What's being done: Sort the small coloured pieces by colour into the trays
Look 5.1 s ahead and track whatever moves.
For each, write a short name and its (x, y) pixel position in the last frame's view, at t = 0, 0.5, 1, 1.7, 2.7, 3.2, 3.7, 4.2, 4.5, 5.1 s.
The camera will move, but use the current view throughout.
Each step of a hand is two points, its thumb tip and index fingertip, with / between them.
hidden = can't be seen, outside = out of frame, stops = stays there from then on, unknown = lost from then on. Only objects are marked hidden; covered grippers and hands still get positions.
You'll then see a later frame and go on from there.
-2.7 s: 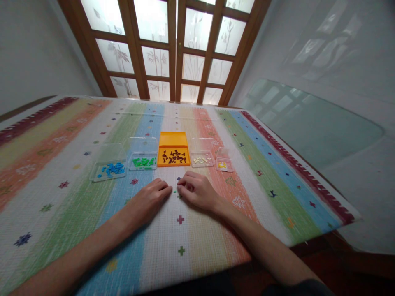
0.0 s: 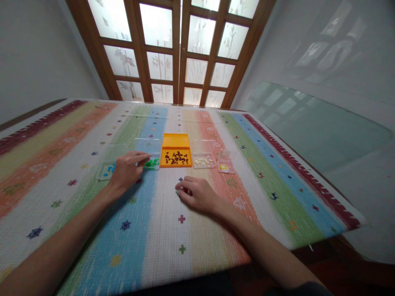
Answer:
left hand: (147, 159)/(152, 159) (143, 157)/(149, 156) (144, 156)/(147, 153) (176, 190)/(178, 189) (136, 157)/(145, 153) (165, 178)/(166, 181) (168, 186)/(174, 184) (148, 169)/(147, 149) (112, 165)/(77, 130) (112, 173)/(99, 146)
right hand: (179, 191)/(177, 192) (179, 192)/(178, 194) (180, 189)/(180, 192) (179, 184)/(179, 187) (178, 188)/(176, 189) (177, 188)/(180, 197) (176, 190)/(179, 199) (176, 193)/(181, 201) stops

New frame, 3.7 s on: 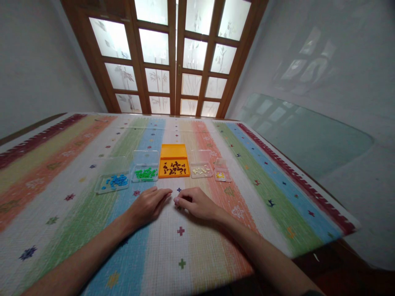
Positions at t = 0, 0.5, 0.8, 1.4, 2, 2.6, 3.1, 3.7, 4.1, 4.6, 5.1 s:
clear plastic box of blue pieces: (114, 183) (114, 183) (114, 183) (113, 184) (145, 181) (175, 197) (173, 194) (175, 196) (176, 192) (176, 198) (178, 200)
left hand: (167, 197)/(173, 194) (147, 180)/(147, 162) (112, 178)/(80, 146) (111, 186)/(99, 159) (141, 194)/(129, 153) (169, 210)/(162, 180) (168, 210)/(162, 192) (171, 208)/(166, 193) (171, 209)/(165, 191) (155, 192)/(145, 160) (146, 181)/(128, 149)
right hand: (174, 201)/(178, 210) (175, 204)/(180, 212) (175, 205)/(184, 212) (175, 205)/(181, 212) (175, 215)/(177, 177) (177, 218)/(183, 180) (178, 219)/(183, 187) (178, 198)/(176, 188) (178, 210)/(180, 183) (179, 213)/(180, 186) (183, 214)/(180, 190)

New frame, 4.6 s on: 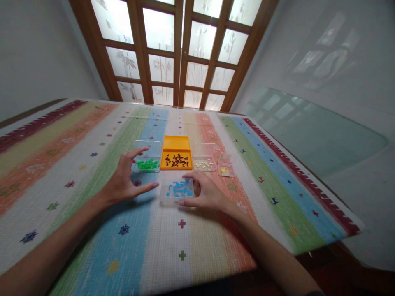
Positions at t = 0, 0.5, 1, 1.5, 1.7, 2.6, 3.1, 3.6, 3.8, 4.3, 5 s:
clear plastic box of blue pieces: (178, 190) (179, 192) (178, 188) (177, 198) stops
clear plastic box of green pieces: (147, 165) (147, 165) (146, 164) (165, 171) (175, 184) (181, 188) (180, 185) (179, 186) (179, 186) (177, 191) (177, 191)
left hand: (156, 183)/(147, 150) (147, 172)/(129, 137) (146, 171)/(135, 138) (158, 181)/(146, 142) (166, 192)/(156, 155) (171, 196)/(172, 183) (172, 193)/(171, 181) (173, 197)/(175, 175) (172, 198)/(175, 175) (171, 198)/(174, 174) (169, 198)/(167, 162)
right hand: (180, 206)/(182, 178) (184, 206)/(182, 182) (180, 204)/(181, 175) (178, 200)/(191, 157) (178, 200)/(197, 157) (186, 191)/(185, 184) (182, 193)/(183, 178) (187, 198)/(183, 176) (187, 199)/(182, 174) (210, 170)/(210, 171) (208, 169)/(209, 173)

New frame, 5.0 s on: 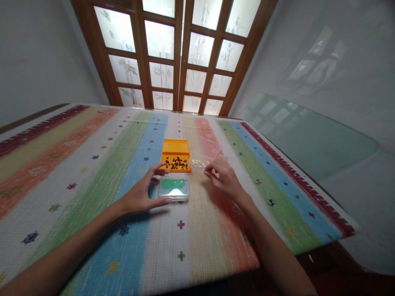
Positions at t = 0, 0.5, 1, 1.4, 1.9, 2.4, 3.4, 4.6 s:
clear plastic box of cream pieces: (200, 164) (176, 181) (176, 181) (177, 184) (174, 183) (176, 182) (174, 188) (174, 188)
small clear box of yellow pieces: (224, 172) (224, 172) (224, 172) (224, 172) (224, 172) (224, 172) (223, 172) (184, 194)
left hand: (169, 199)/(166, 164) (174, 197)/(164, 158) (170, 195)/(160, 163) (173, 198)/(164, 174) (172, 197)/(164, 177) (170, 195)/(163, 177) (169, 198)/(167, 171) (178, 205)/(174, 168)
right hand: (206, 171)/(207, 175) (189, 190)/(185, 194) (185, 193)/(203, 164) (184, 196)/(185, 180) (185, 195)/(178, 187) (183, 200)/(183, 176) (220, 159)/(223, 150) (194, 176)/(190, 167)

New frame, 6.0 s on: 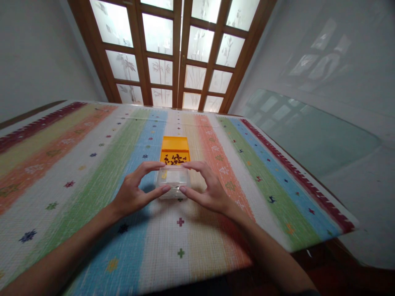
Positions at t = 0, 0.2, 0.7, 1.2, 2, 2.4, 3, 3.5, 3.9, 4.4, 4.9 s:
clear plastic box of blue pieces: hidden hidden hidden (175, 196) (176, 195) (200, 185) (226, 170) stops
clear plastic box of green pieces: hidden hidden hidden (175, 191) (176, 189) (201, 181) (227, 167) stops
clear plastic box of cream pieces: (173, 185) (173, 185) (173, 185) (174, 186) (176, 183) (201, 176) (229, 162) stops
small clear box of yellow pieces: (173, 175) (173, 176) (173, 176) (174, 176) (176, 175) (201, 169) (231, 156) stops
left hand: (167, 185)/(164, 167) (168, 186)/(165, 169) (168, 186)/(166, 169) (162, 188)/(163, 165) (150, 172)/(161, 169) (155, 176)/(163, 173) (158, 177)/(164, 177) (157, 177)/(159, 170) (160, 179)/(160, 164) (160, 177)/(160, 161) (162, 177)/(156, 158)
right hand: (183, 188)/(182, 168) (183, 187)/(182, 171) (182, 189)/(180, 172) (180, 205)/(183, 162) (180, 202)/(184, 168) (202, 194)/(209, 168) (225, 177)/(234, 158) (252, 167)/(256, 158) (194, 177)/(193, 169) (188, 158)/(189, 147) (188, 160)/(193, 151)

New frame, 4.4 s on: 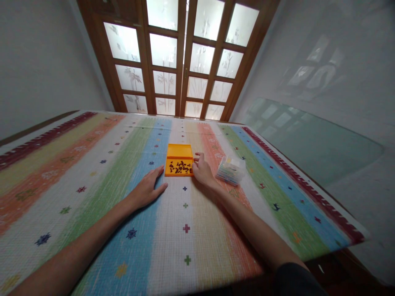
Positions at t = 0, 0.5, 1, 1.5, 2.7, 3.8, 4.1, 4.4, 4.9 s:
orange plastic case of dark pieces: (180, 166) (179, 171) (181, 173) (182, 178) (182, 177) (183, 183) stops
left hand: (166, 184)/(165, 168) (168, 183)/(163, 165) (169, 188)/(161, 162) (169, 195)/(162, 160) (170, 194)/(162, 159) (174, 199)/(171, 171) stops
right hand: (193, 165)/(193, 154) (193, 167)/(197, 158) (197, 172)/(204, 161) (198, 166)/(194, 163) (191, 183)/(193, 160) (189, 183)/(191, 169) (197, 175)/(194, 168) (236, 167)/(241, 150) (229, 185)/(240, 159)

